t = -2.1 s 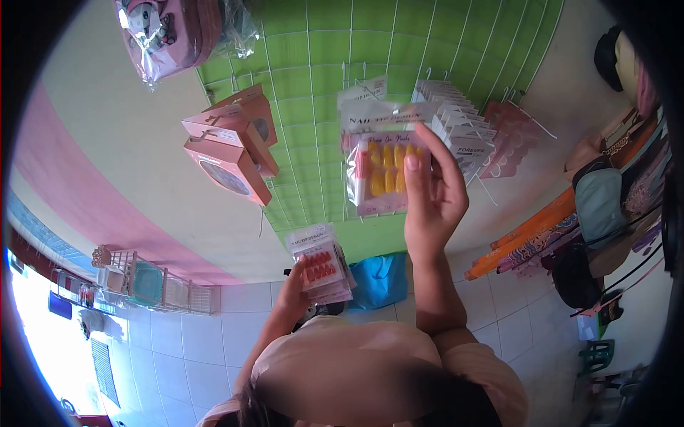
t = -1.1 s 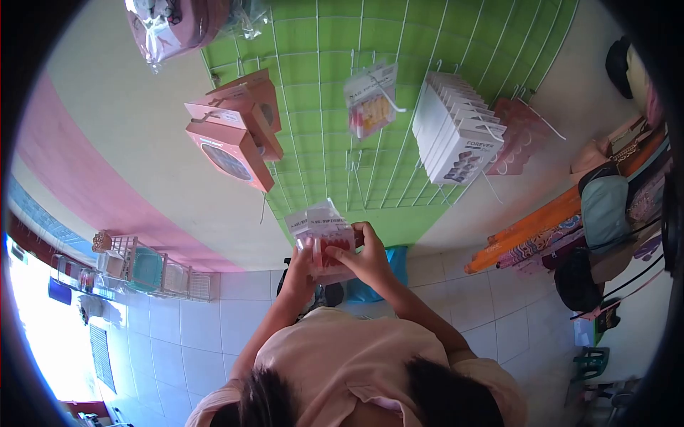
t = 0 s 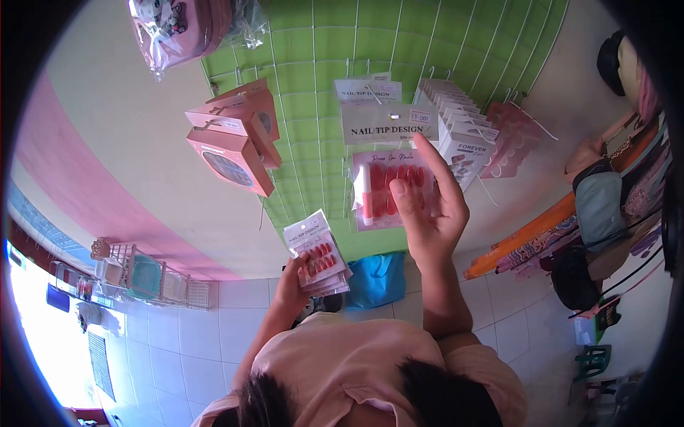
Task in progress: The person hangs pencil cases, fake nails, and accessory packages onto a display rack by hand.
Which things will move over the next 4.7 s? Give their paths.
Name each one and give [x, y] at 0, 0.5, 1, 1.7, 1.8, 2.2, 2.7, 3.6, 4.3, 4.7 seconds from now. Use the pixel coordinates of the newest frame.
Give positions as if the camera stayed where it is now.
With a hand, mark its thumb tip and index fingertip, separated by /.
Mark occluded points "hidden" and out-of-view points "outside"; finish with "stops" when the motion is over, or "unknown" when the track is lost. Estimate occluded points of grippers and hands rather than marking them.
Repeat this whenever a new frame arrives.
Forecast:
red fake nail pack: [391, 171] [372, 123] [372, 123] hidden hidden hidden hidden hidden hidden hidden
red fake nail pack: [316, 254] [323, 249] [344, 227] [383, 164] [377, 148] [360, 112] [360, 112] hidden hidden hidden
maroon decorated fake nail pack: hidden hidden [313, 255] [314, 258] [316, 255] [322, 249] [384, 222] [376, 149] [363, 122] [363, 122]
blue fake nail pack: hidden hidden hidden hidden hidden hidden [319, 253] [318, 260] [322, 254] [334, 241]
left hand: [304, 254]/[319, 248] [310, 252]/[309, 244] [303, 252]/[319, 247] [302, 257]/[311, 253] [303, 257]/[309, 253] [304, 252]/[303, 246] [304, 252]/[303, 241] [307, 256]/[315, 248] [308, 255]/[305, 244] [299, 258]/[309, 245]
right hand: [396, 181]/[420, 138] [371, 183]/[399, 158] [360, 223]/[373, 208] [403, 161]/[416, 130] [391, 147]/[402, 120] [329, 240]/[351, 218] [404, 207]/[410, 194] [406, 138]/[402, 111] [324, 257]/[340, 236] [336, 245]/[340, 236]

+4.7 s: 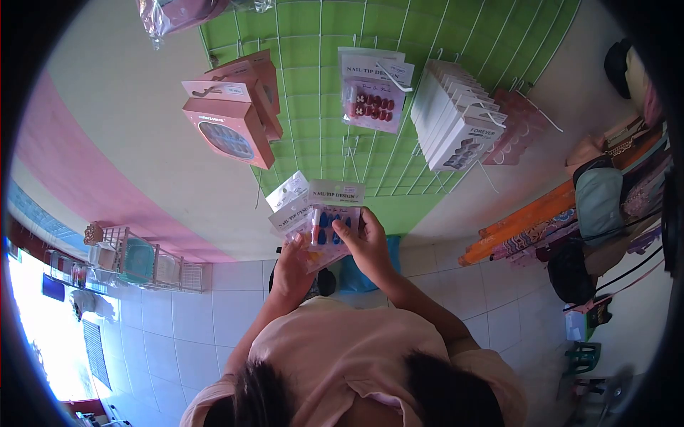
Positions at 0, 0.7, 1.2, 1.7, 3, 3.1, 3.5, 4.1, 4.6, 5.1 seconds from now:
blue fake nail pack: [335, 219] [403, 162] [402, 140] [369, 89] hidden hidden hidden hidden hidden hidden
yellow fake nail pack: hidden [319, 236] [320, 238] [326, 232] [379, 105] [374, 100] [368, 89] [368, 89] hidden hidden
black fake nail pack: hidden hidden hidden hidden [333, 241] [336, 240] [331, 232] [411, 160] [392, 130] [374, 91]
nude fake nail pack: hidden hidden hidden hidden hidden hidden hidden [318, 222] [311, 224] [328, 205]
left hand: [299, 236]/[309, 223] [307, 233]/[300, 220] [309, 231]/[304, 220] [312, 228]/[301, 216] [313, 229]/[306, 221] [316, 228]/[308, 220] [300, 220]/[299, 213] [305, 224]/[299, 211] [301, 229]/[297, 216] [318, 206]/[310, 198]
right hand: [337, 222]/[341, 214] [410, 178]/[440, 128] [411, 149]/[438, 103] [350, 196]/[367, 179] [400, 96]/[407, 77] [393, 98]/[404, 79] [349, 225]/[356, 213] [441, 172]/[458, 139] [413, 127]/[423, 102] [346, 197]/[358, 180]

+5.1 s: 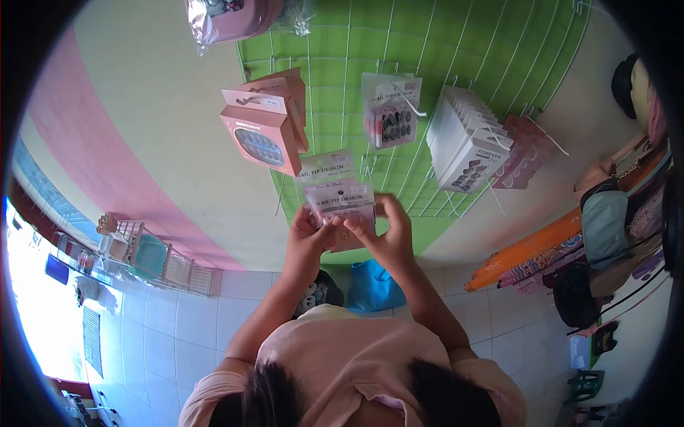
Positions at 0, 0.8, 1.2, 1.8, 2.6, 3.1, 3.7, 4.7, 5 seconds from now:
nude fake nail pack: [345, 217] [411, 159] [411, 163] [389, 118] hidden hidden hidden hidden hidden
dark brown fake nail pack: [324, 171] [340, 202] [329, 207] [342, 201] [403, 155] [388, 125] [399, 156] [390, 133] [390, 133]
left hand: [335, 217]/[329, 210] [325, 216]/[334, 216] [313, 222]/[323, 220] [327, 215]/[335, 216] [387, 175]/[393, 167] [370, 118]/[350, 90] [392, 131]/[371, 93] [269, 335]/[270, 330] [271, 340]/[271, 335]
right hand: [362, 210]/[374, 196] [421, 164]/[447, 128] [421, 166]/[445, 133] [393, 136]/[412, 107] [433, 155]/[428, 174] [419, 119]/[434, 105] [441, 148]/[432, 116] [324, 336]/[327, 334] [311, 344]/[316, 343]

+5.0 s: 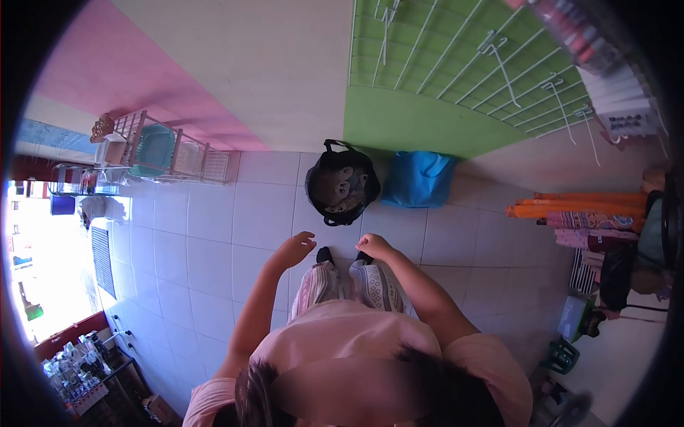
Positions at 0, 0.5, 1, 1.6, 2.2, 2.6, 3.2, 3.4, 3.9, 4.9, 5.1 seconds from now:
blue packaged pencil case: hidden hidden hidden [375, 185] [402, 198] [464, 214] [539, 181] [536, 176] [516, 148] [520, 108] [520, 108]
cream floral pencil case: hidden hidden hidden hidden [365, 229] [409, 242] [485, 210] [482, 207] [470, 208] [526, 171] [530, 173]
cream floral pencil case: hidden hidden hidden hidden hidden hidden hidden hidden [464, 212] [474, 198] [467, 196]
left hand: [314, 243]/[312, 236] [332, 209]/[333, 206] [331, 203]/[331, 198] [342, 207]/[340, 201] [357, 251]/[353, 240] [407, 257]/[409, 248] [499, 228]/[499, 221] [499, 229]/[498, 224] [476, 219]/[475, 215] [490, 198]/[490, 189] [479, 197]/[479, 188]
right hand: [356, 246]/[361, 245] [338, 200]/[345, 189] [337, 185]/[337, 181] [349, 203]/[348, 201] [411, 229]/[445, 195] [511, 212]/[503, 205] [577, 172]/[569, 167] [575, 164]/[565, 159] [555, 123]/[547, 124] [568, 168]/[564, 161] [572, 168]/[569, 162]

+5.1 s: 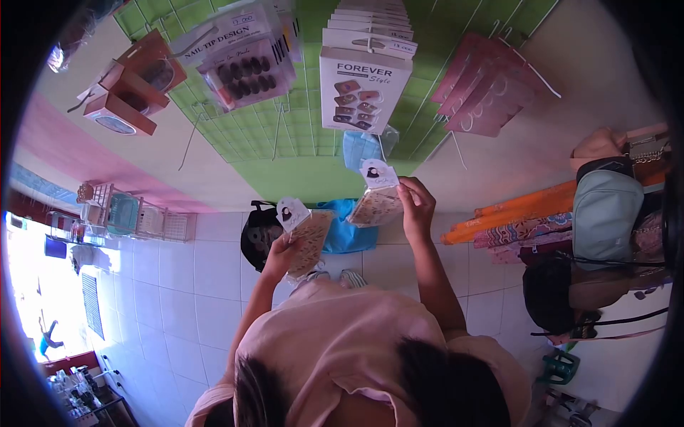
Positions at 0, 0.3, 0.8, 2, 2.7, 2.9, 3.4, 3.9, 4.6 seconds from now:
cream floral pencil case: [375, 205] [378, 203] [361, 168] [364, 147] [364, 147] [364, 147] hidden hidden hidden
cream floral pencil case: [308, 241] [310, 244] [315, 248] [358, 196] [357, 158] stops
left hand: [301, 241]/[305, 233] [304, 244]/[308, 236] [310, 248]/[314, 241] [290, 242]/[276, 222] [248, 286]/[238, 270] [241, 290]/[236, 275] [263, 275]/[262, 266] [282, 256]/[283, 246] [279, 263]/[277, 260]
right hand: [399, 187]/[397, 181] [408, 181]/[405, 174] [393, 144]/[393, 140] [387, 168]/[387, 174] [354, 211]/[372, 201] [332, 259]/[341, 254] [313, 271]/[317, 272] [319, 270]/[323, 262] [319, 264]/[321, 262]

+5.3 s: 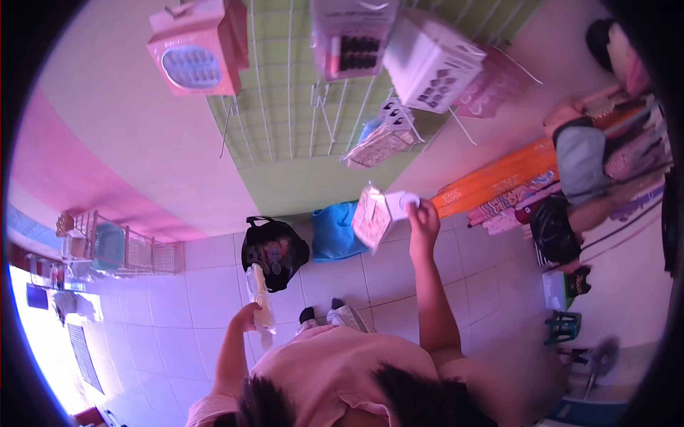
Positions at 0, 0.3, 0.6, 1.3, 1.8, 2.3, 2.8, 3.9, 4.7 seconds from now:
pink floral pencil case: [373, 217] [393, 184] [412, 182] [399, 228] [403, 168] [393, 174] [386, 148] stops
packaged cream hairbrush: [259, 298] [267, 305] [270, 289] [344, 245] [329, 254] [321, 254] [317, 247] [335, 200] [318, 158]
left hand: [259, 307]/[266, 309] [273, 320]/[276, 304] [269, 291]/[280, 285] [333, 261]/[352, 250] [324, 265]/[337, 249] [319, 265]/[328, 249] [313, 253]/[327, 238] [282, 246]/[295, 236] [287, 243]/[300, 235]
right hand: [410, 206]/[414, 200] [432, 158]/[427, 155] [446, 150]/[442, 149] [397, 192]/[392, 186] [426, 148]/[426, 145] [419, 142]/[418, 130] [378, 201]/[381, 180] [340, 163]/[342, 172] [323, 123]/[328, 141]

